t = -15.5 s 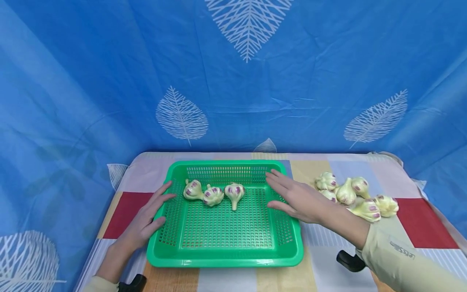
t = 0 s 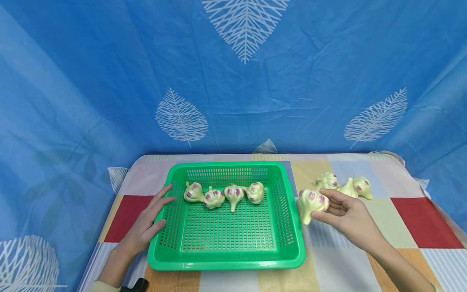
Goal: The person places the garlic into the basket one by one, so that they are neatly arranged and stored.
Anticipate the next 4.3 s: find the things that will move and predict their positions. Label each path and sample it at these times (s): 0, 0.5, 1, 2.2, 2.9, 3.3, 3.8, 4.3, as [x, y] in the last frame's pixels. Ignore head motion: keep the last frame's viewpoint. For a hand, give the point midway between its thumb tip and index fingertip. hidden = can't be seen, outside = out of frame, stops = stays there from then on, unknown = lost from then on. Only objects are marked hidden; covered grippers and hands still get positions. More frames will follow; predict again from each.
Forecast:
white garlic bulb with purple streaks: [313, 203] [262, 212] [235, 210] [194, 223] [187, 219] [187, 218] [190, 216] [190, 216]
right hand: [318, 202] [264, 211] [235, 210] [193, 224] [187, 219] [186, 220] [189, 215] [204, 208]

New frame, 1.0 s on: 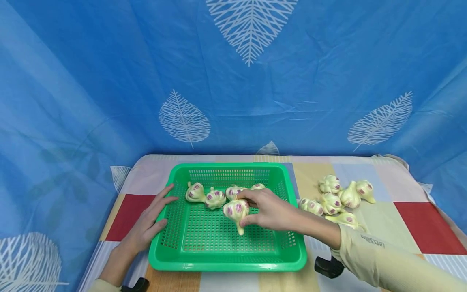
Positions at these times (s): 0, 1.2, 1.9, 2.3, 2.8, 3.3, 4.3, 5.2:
white garlic bulb with purple streaks: [236, 212] [195, 224] [189, 219] [189, 219] [192, 216] stops
right hand: [237, 212] [194, 224] [189, 220] [188, 220] [191, 216] [206, 209] [266, 215] [326, 222]

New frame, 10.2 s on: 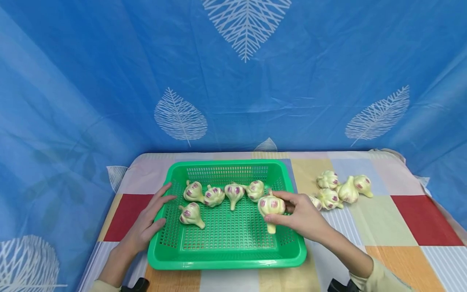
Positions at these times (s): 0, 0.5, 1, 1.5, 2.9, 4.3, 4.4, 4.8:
white garlic bulb with purple streaks: [271, 208] [248, 212] [226, 211] [215, 217] [210, 217] [213, 214] stops
right hand: [270, 206] [244, 212] [221, 213] [211, 221] [208, 218] [262, 210] [264, 212] [280, 215]

